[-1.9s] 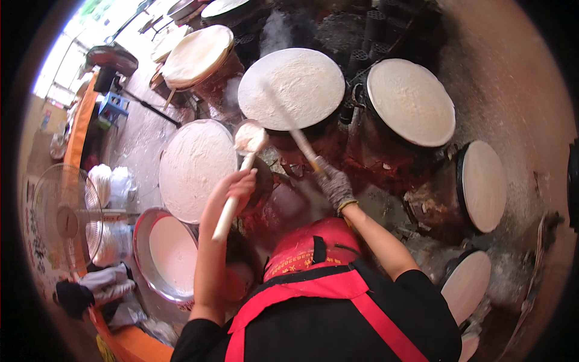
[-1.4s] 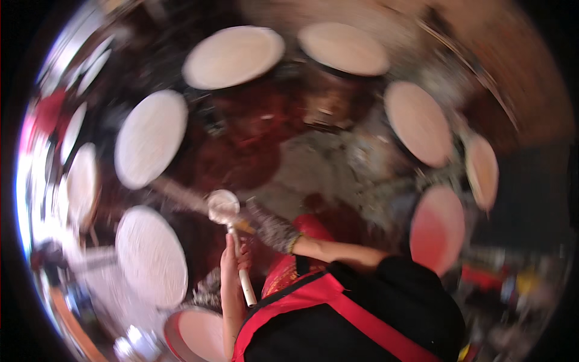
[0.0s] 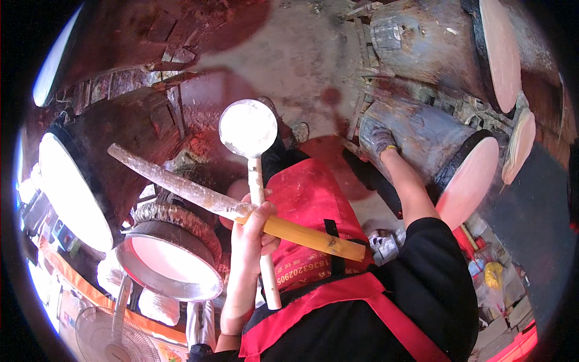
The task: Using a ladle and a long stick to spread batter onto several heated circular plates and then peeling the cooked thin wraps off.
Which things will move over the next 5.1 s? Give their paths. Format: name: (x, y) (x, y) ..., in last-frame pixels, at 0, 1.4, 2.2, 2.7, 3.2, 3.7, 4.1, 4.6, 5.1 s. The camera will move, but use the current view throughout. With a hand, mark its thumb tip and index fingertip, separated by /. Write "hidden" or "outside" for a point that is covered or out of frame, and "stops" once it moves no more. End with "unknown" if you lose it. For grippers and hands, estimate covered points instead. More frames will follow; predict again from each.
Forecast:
ladle with pale handle: (256, 186) (136, 167) hidden hidden hidden hidden hidden hidden (103, 289)
long flat wooden spreading stick: (231, 208) (84, 170) hidden hidden hidden hidden hidden hidden hidden
left hand: (265, 205)/(266, 194) (122, 159)/(157, 166) unknown
right hand: (365, 131)/(369, 122) (205, 191)/(156, 104) unknown

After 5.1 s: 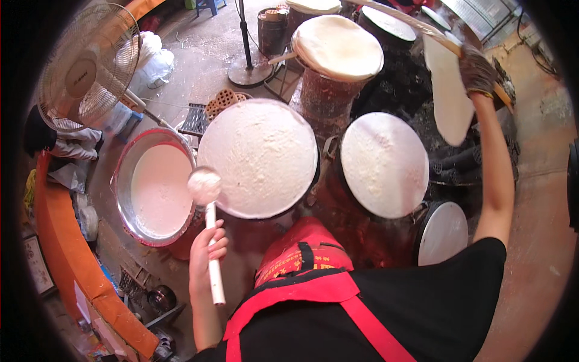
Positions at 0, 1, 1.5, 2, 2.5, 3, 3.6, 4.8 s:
ladle with pale handle: (211, 226) (148, 248) (155, 211) (133, 193) (59, 218) (123, 238) (493, 275) (454, 264)
long flat wooden spreading stick: (425, 29) (243, 82) (143, 185) (155, 190) (143, 178) (314, 212) (487, 273) (438, 284)
thin round cooked wrap: (448, 89) (339, 44) stops
left hand: (213, 229)/(220, 223) (144, 249)/(150, 241) (158, 215)/(158, 212) (131, 188)/(135, 192) (60, 215)/(66, 216) (120, 236)/(128, 244) (480, 287)/(483, 272) (453, 268)/(447, 274)
right hand: (460, 52)/(462, 51) (279, 111)/(280, 103) (176, 206)/(168, 193) (207, 222)/(190, 205) (192, 219)/(178, 197) (323, 281)/(330, 266) (446, 320)/(454, 308) (423, 288)/(427, 287)

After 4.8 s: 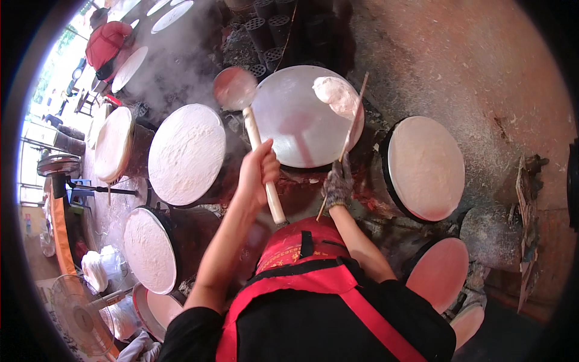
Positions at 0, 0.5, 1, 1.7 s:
ladle with pale handle: (254, 138) (133, 275) (135, 303) (244, 266)
long flat wooden spreading stick: (348, 138) (327, 119) (307, 121) (318, 127)
left hand: (266, 138)/(264, 153) (164, 340)/(181, 346) outside (379, 299)/(392, 282)
right hand: (336, 161)/(344, 152) (333, 134)/(333, 130) (316, 140)/(320, 129) (344, 154)/(336, 147)

